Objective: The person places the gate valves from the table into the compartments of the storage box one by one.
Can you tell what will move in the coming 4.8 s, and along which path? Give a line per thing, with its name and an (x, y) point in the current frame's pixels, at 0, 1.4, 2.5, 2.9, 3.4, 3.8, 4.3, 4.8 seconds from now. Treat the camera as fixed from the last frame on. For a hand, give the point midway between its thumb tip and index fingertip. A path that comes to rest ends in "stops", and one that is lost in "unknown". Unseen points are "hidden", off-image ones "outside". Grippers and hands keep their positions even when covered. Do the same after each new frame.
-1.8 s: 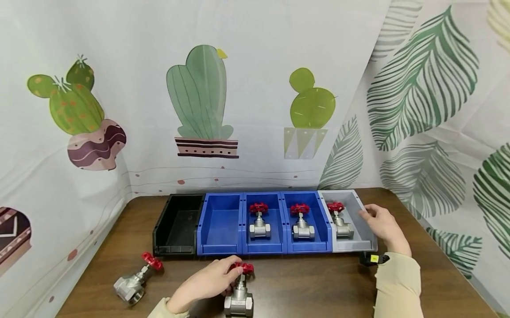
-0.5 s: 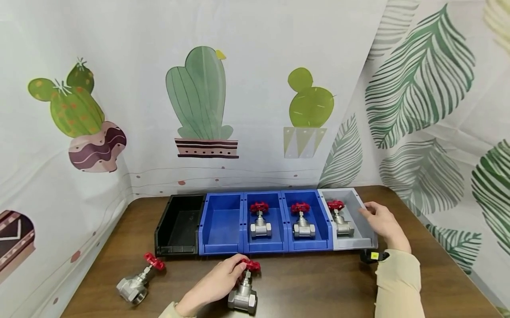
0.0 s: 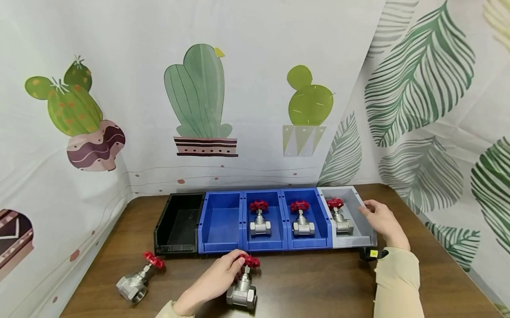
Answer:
silver gate valve with red handwheel: (243, 285) (225, 237) (227, 223) (228, 225) stops
left hand: (250, 261) (225, 217) (230, 204) (231, 207) (229, 211) (227, 212) (226, 210) (231, 211)

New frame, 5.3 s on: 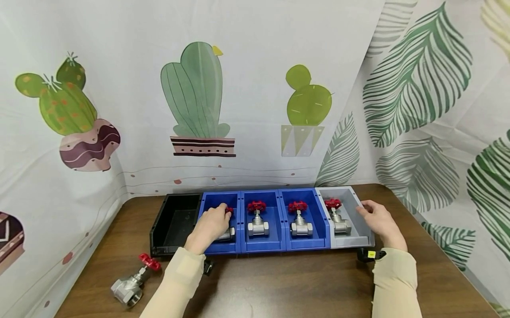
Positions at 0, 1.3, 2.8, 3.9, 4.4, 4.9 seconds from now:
left hand: (231, 213) (193, 233) (153, 264) stops

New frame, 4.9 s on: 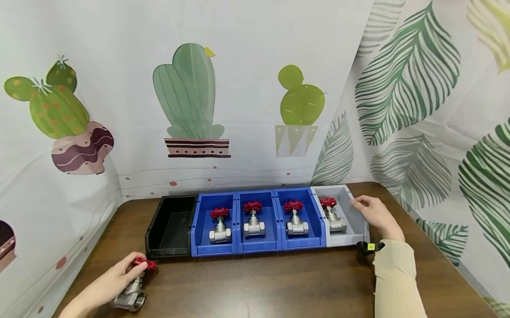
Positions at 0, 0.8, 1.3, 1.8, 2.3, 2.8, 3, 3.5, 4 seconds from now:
silver gate valve with red handwheel: (135, 287) (140, 275) (152, 257) (165, 237) (174, 229) (176, 229) stops
left hand: (149, 263) (153, 251) (162, 233) (171, 216) (179, 208) (184, 211) stops

